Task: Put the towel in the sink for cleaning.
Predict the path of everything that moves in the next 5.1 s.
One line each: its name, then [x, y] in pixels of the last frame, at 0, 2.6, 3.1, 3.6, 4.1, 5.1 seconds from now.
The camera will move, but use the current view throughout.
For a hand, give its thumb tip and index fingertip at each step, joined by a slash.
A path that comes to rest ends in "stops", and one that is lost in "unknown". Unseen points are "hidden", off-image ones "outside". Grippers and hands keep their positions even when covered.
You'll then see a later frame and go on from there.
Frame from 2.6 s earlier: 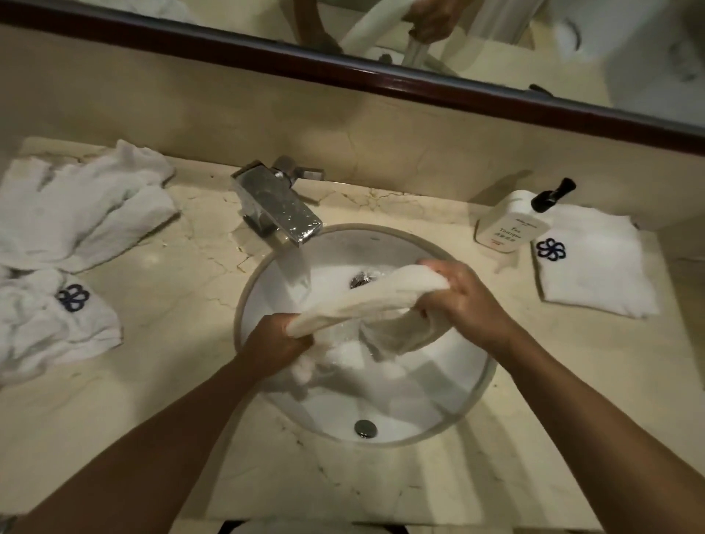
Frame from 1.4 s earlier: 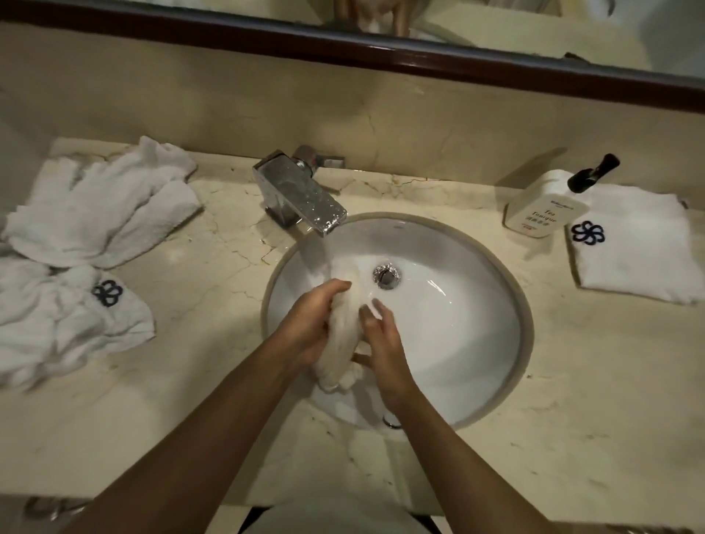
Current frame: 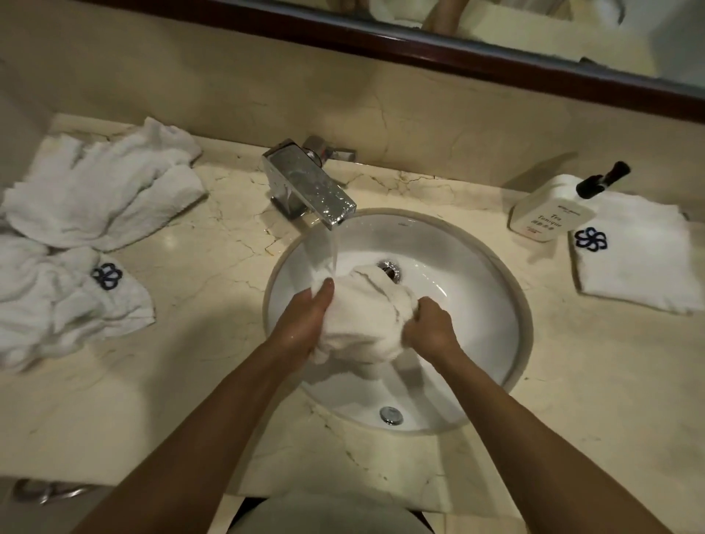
wet white towel: [366, 314] [348, 305] [343, 289] [352, 321] [337, 290] [347, 320]
right hand: [415, 325]/[413, 321] [321, 253]/[323, 253] [335, 242]/[329, 252] [338, 257]/[327, 263] [358, 262]/[340, 260] [330, 248]/[333, 258]

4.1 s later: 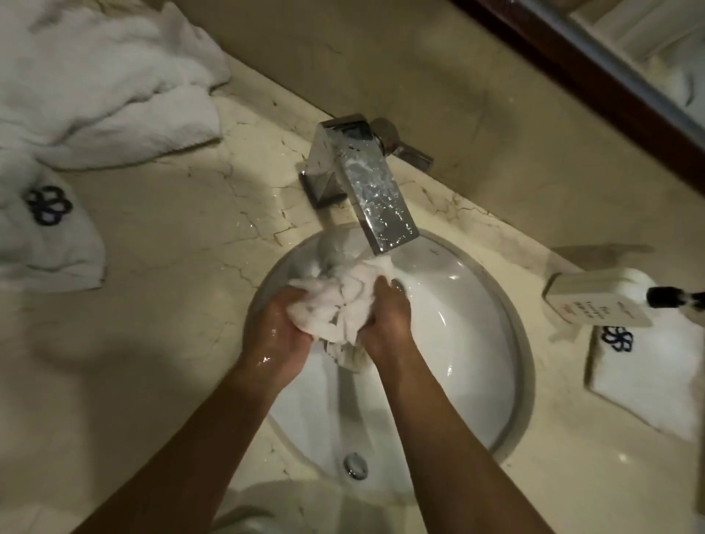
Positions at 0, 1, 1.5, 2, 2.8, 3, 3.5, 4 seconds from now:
wet white towel: [342, 308] [343, 348] [354, 340] [342, 342] [350, 322] [338, 356] [344, 348] [353, 345]
left hand: [309, 290]/[322, 283] [344, 252]/[342, 274] [342, 271]/[349, 289] [341, 261]/[334, 279] [331, 279]/[330, 291] [343, 281]/[360, 292] [339, 257]/[346, 277] [347, 270]/[350, 294]
right hand: [374, 282]/[357, 275] [351, 257]/[349, 269] [353, 262]/[339, 283] [342, 275]/[328, 291] [386, 296]/[372, 301] [343, 277]/[341, 300] [344, 255]/[332, 273] [363, 262]/[343, 279]

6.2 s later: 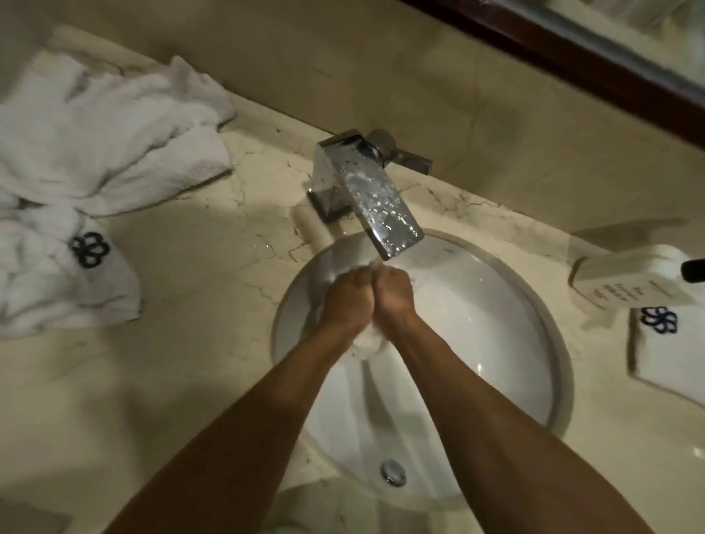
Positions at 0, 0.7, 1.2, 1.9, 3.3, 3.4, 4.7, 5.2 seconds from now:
wet white towel: [369, 336] [354, 336] [370, 346] [363, 330] [356, 327] [357, 326] [376, 342] [359, 341]
left hand: [361, 275]/[367, 288] [350, 268]/[359, 281] [353, 330]/[367, 339] [334, 323]/[335, 321] [353, 263]/[360, 265] [336, 256]/[348, 257] [361, 284]/[369, 300] unknown
right hand: [377, 264]/[360, 282] [369, 272]/[349, 283] [393, 325]/[364, 325] [375, 304]/[377, 307] [356, 285]/[338, 301] [350, 295]/[336, 309] [375, 271]/[373, 284] [365, 265]/[352, 271]

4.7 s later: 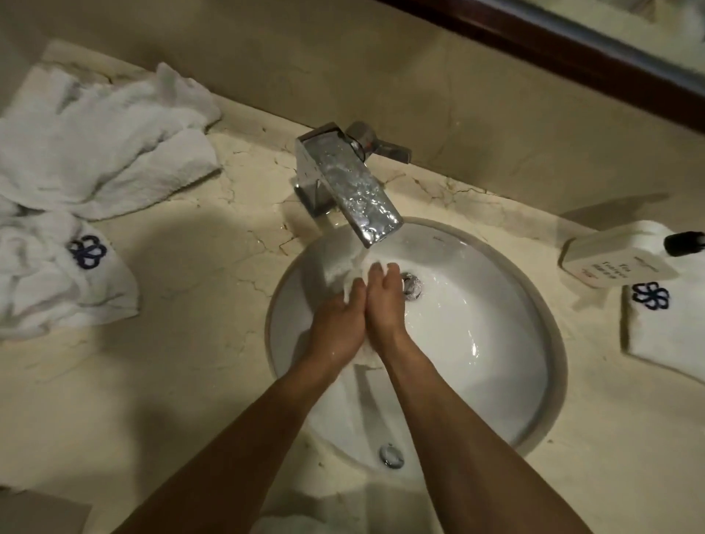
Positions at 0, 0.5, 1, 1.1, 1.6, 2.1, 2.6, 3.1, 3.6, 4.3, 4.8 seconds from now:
wet white towel: [369, 330] [352, 330] [364, 323] [354, 309] [360, 299] [356, 325] [350, 336] [352, 332] [359, 336] [367, 330] [363, 342]
right hand: [365, 261]/[364, 274] [355, 256]/[343, 263] [376, 270]/[370, 273] [348, 276]/[339, 279] [369, 268]/[356, 272] [369, 283]/[348, 293] [358, 295]/[348, 299] [355, 308]/[340, 313] [374, 313]/[356, 319] [347, 280]/[330, 294] [363, 276]/[351, 281]

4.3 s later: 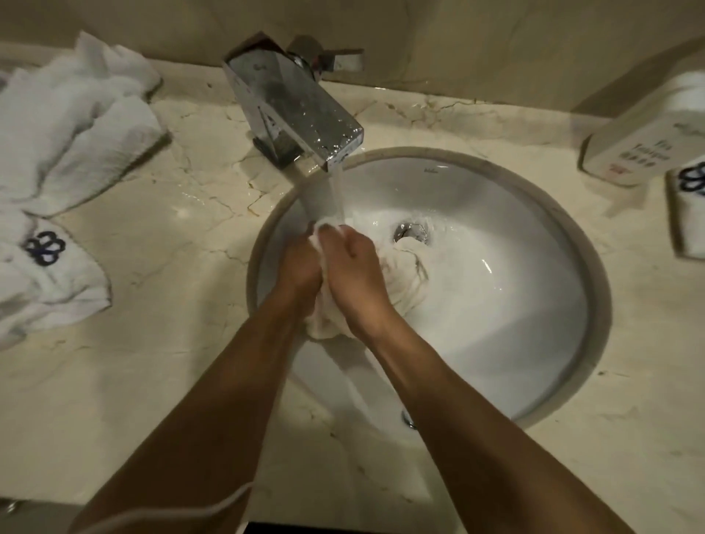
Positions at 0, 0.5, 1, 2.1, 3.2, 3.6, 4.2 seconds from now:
wet white towel: [363, 284] [363, 298] [354, 284] [361, 295] [372, 289] [358, 280] [355, 281]
left hand: [322, 235]/[332, 241] [330, 231]/[350, 249] [327, 219]/[335, 240] [347, 240]/[364, 260] [362, 212]/[375, 241] [337, 232]/[335, 253] [314, 222]/[322, 229]
right hand: [327, 229]/[311, 247] [349, 226]/[336, 233] [340, 229]/[323, 242] [380, 257]/[361, 268] [359, 221]/[345, 236] [406, 249]/[368, 264] [331, 211]/[325, 223]

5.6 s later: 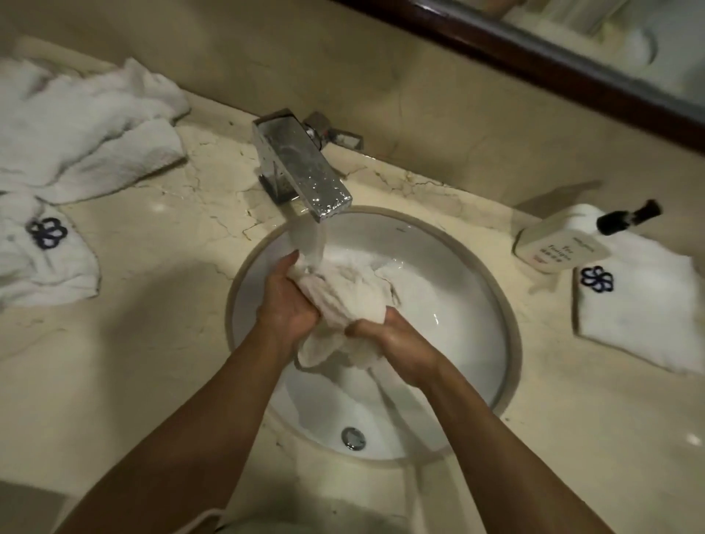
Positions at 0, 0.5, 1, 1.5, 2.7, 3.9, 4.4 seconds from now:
wet white towel: [347, 306] [335, 284] [328, 279] [329, 287] [369, 336] [308, 271] [391, 336]
left hand: [303, 254]/[330, 263] [324, 249]/[334, 266] [320, 244]/[327, 267] [329, 284]/[341, 246] [389, 263]/[393, 226] [262, 219]/[291, 212] [377, 354]/[383, 254]
right hand: [346, 330]/[336, 319] [334, 228]/[319, 236] [325, 266]/[333, 248] [298, 287]/[303, 267] [383, 306]/[390, 272] [326, 290]/[330, 260] [370, 333]/[360, 285]

